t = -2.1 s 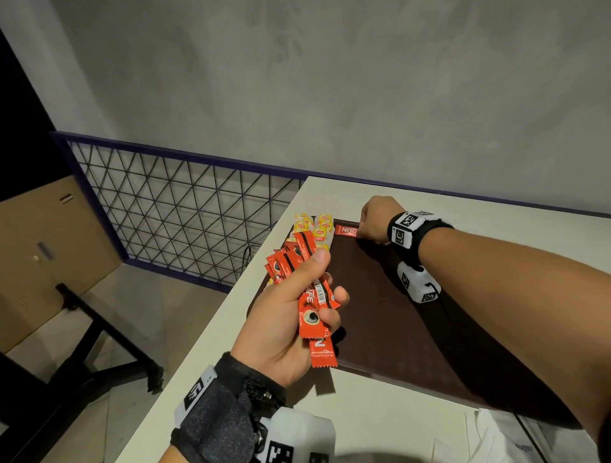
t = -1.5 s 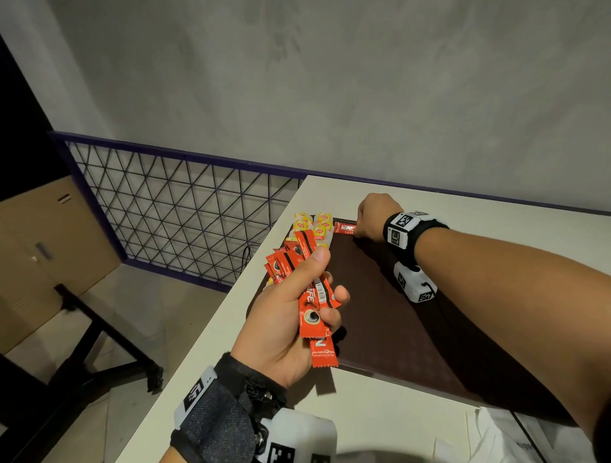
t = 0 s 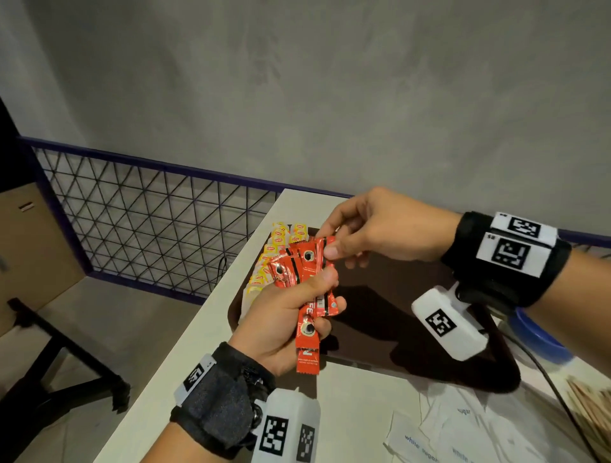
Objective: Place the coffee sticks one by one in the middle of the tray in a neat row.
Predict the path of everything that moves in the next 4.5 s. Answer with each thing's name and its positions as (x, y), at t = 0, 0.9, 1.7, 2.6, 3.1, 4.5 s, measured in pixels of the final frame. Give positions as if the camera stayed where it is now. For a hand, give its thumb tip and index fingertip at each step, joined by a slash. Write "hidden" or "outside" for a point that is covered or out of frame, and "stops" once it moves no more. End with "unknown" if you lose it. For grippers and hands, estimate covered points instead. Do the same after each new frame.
bunch of red coffee sticks: (305, 291) (310, 298) (277, 285) (288, 289) (286, 288) (284, 284)
red Nescafe coffee stick: (324, 272) (361, 279) (340, 238) (327, 243) stops
left hand: (335, 276)/(336, 273) (345, 273)/(345, 279) (286, 240)/(297, 252) (300, 247)/(305, 255) (298, 246)/(305, 257) (285, 242)/(298, 258)
right hand: (324, 254)/(322, 242) (389, 250)/(380, 263) (367, 240)/(365, 238) (343, 251)/(342, 245) (341, 246)/(347, 243) (342, 242)/(352, 242)

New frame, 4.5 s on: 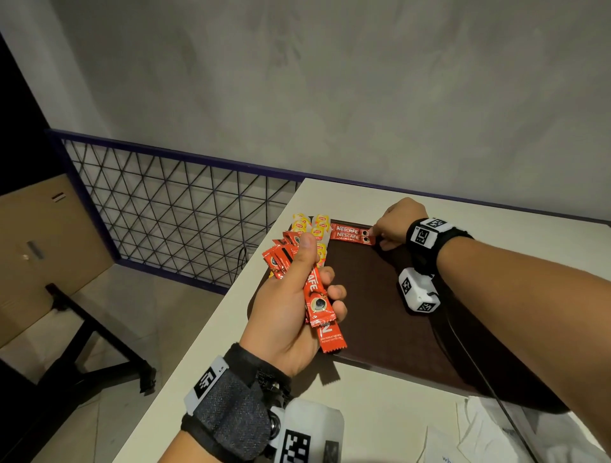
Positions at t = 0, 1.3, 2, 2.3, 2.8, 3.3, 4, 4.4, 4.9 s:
bunch of red coffee sticks: (308, 284) (319, 283) (302, 280) (304, 278) (305, 277) (303, 278) (322, 278) (315, 275) (283, 265)
red Nescafe coffee stick: hidden (365, 280) (368, 227) (356, 242) (349, 240) (349, 241) (352, 242) stops
red Nescafe coffee stick: hidden hidden hidden hidden hidden hidden (340, 284) (356, 280) (353, 266)
left hand: (310, 237)/(323, 255) (353, 269)/(343, 253) (301, 235)/(320, 252) (308, 234)/(325, 251) (321, 236)/(331, 246) (315, 236)/(324, 251) (354, 270)/(360, 266) (354, 260)/(362, 256) (324, 251)/(323, 249)
right hand: (367, 236)/(378, 236) (390, 288)/(382, 277) (390, 231)/(391, 227) (373, 244)/(374, 240) (365, 242)/(370, 239) (357, 243)/(371, 241) (348, 234)/(348, 241) (382, 263)/(385, 257) (392, 276)/(385, 260)

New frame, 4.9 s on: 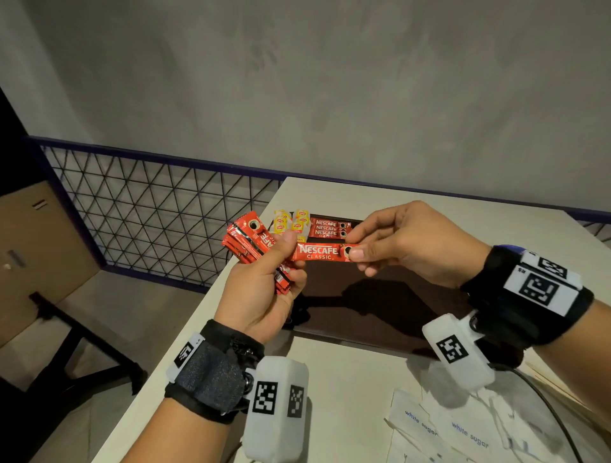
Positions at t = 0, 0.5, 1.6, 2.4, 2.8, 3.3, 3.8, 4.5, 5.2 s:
bunch of red coffee sticks: (260, 252) (275, 260) (276, 263) (289, 259) (280, 254) (262, 254) (268, 256) (268, 261) (289, 257)
red Nescafe coffee stick: (325, 252) (328, 233) stops
red Nescafe coffee stick: hidden hidden hidden (337, 249) (341, 257) (345, 228) (331, 241) stops
left hand: (295, 238)/(296, 237) (293, 228)/(301, 242) (300, 234)/(305, 245) (320, 251)/(322, 244) (319, 256)/(314, 247) (291, 237)/(292, 247) (300, 241)/(298, 244) (298, 247)/(300, 247) (311, 256)/(320, 246)
right hand: (357, 257)/(352, 245) (350, 240)/(347, 235) (344, 235)/(353, 233) (349, 244)/(352, 236) (366, 262)/(367, 251) (368, 233)/(366, 228) (346, 244)/(344, 240) (341, 244)/(348, 237) (314, 199)/(319, 208)

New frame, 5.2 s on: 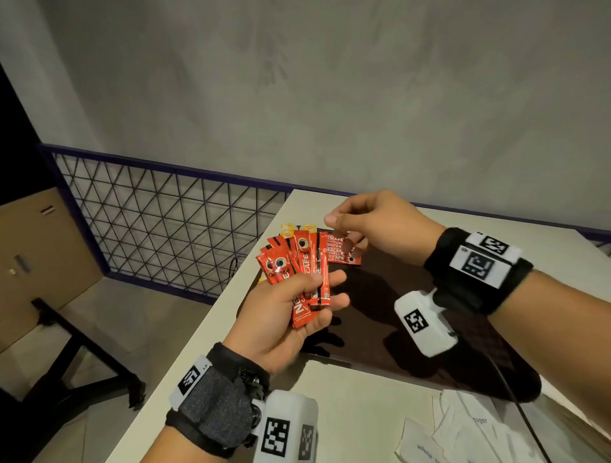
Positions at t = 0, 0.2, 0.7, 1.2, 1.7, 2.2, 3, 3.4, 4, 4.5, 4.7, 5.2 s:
bunch of red coffee sticks: (298, 276) (300, 274) (282, 270) (273, 270) stops
red Nescafe coffee stick: (324, 269) (338, 275) (358, 274) (349, 277) (341, 264) (334, 263) (333, 262) (332, 260) (336, 264) stops
left hand: (320, 275)/(330, 264) (329, 272)/(333, 268) (324, 273)/(318, 268) (309, 262)/(309, 261) (302, 249)/(307, 257) (308, 252)/(310, 255) (306, 251)/(309, 251) stops
right hand: (325, 217)/(329, 225) (337, 249)/(335, 239) (386, 260)/(377, 261) (371, 281)/(367, 265) (361, 266)/(360, 263) (351, 268)/(357, 262) (333, 266)/(335, 261) (332, 265)/(337, 261) (359, 255)/(368, 253) (359, 258)/(365, 254) (356, 259)/(361, 253) (351, 266)/(360, 265)

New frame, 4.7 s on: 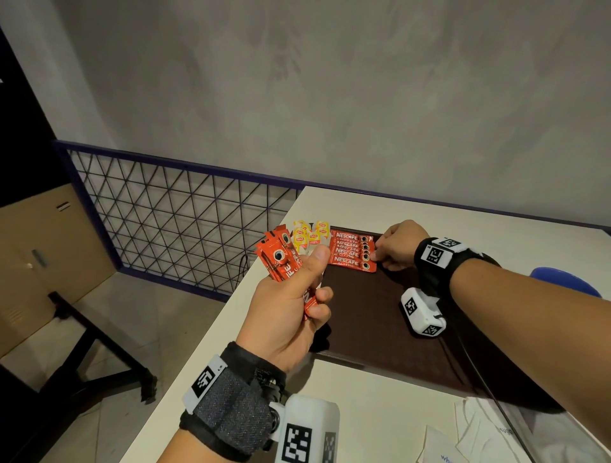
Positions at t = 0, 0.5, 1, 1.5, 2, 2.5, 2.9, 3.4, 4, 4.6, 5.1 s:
bunch of red coffee sticks: (288, 267) (289, 267) (303, 280) (325, 275) (312, 277) (297, 272) (279, 269) (296, 273) (297, 273) (296, 273) (312, 279)
red Nescafe coffee stick: hidden hidden hidden (362, 268) (365, 271) (353, 270) (369, 250) (353, 265) (350, 269) (350, 269) hidden
left hand: (325, 250)/(327, 248) (326, 252)/(328, 248) (331, 277)/(333, 262) (356, 283)/(361, 275) (343, 259)/(360, 265) (351, 277)/(346, 257) (322, 255)/(311, 264) (320, 253)/(329, 261) (325, 253)/(329, 262) (326, 257)/(327, 262) (331, 280)/(345, 271)
right hand: (371, 258)/(377, 252) (366, 266)/(376, 264) (360, 241)/(366, 244) (365, 255)/(369, 261) (384, 281)/(381, 272) (388, 287)/(384, 275) (396, 262)/(396, 257) (372, 267)/(372, 263) (365, 275)/(371, 268) (366, 273)/(373, 267) (346, 230)/(351, 243)

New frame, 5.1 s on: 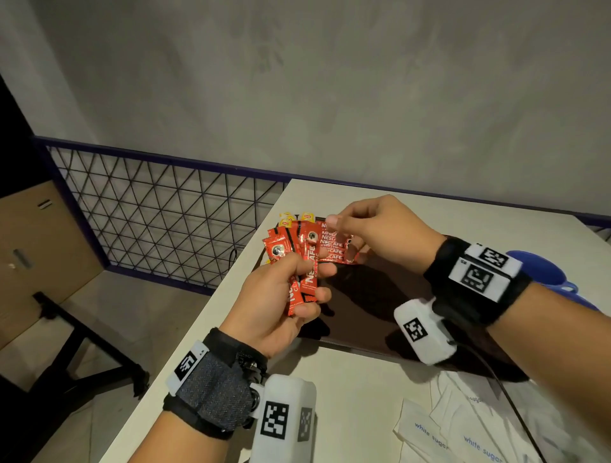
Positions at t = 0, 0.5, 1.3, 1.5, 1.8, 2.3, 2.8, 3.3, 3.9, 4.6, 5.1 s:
bunch of red coffee sticks: (294, 265) (288, 255) (279, 264) (280, 263) (279, 263) (279, 264) (297, 265) (283, 260) (267, 257) (273, 258) (272, 257)
red Nescafe coffee stick: (310, 258) (342, 254) (341, 247) (337, 259) stops
red Nescafe coffee stick: hidden hidden hidden hidden hidden hidden (326, 269) (338, 252) (350, 254) (333, 270) (334, 269)
left hand: (312, 266)/(326, 257) (317, 245)/(322, 248) (290, 233)/(303, 249) (293, 233)/(303, 249) (297, 234)/(305, 249) (301, 236)/(307, 251) (324, 259)/(333, 260) (308, 241)/(318, 245) (306, 247)/(292, 255) (306, 241)/(302, 251) (309, 241)/(303, 251)
right hand: (326, 218)/(332, 231) (363, 260)/(366, 238) (361, 248)/(359, 244) (357, 260)/(355, 257) (352, 265)/(354, 261) (350, 266)/(356, 261) (328, 225)/(324, 224) (366, 248)/(367, 244) (365, 248)/(367, 242) (341, 272)/(348, 266) (343, 275)/(351, 268)

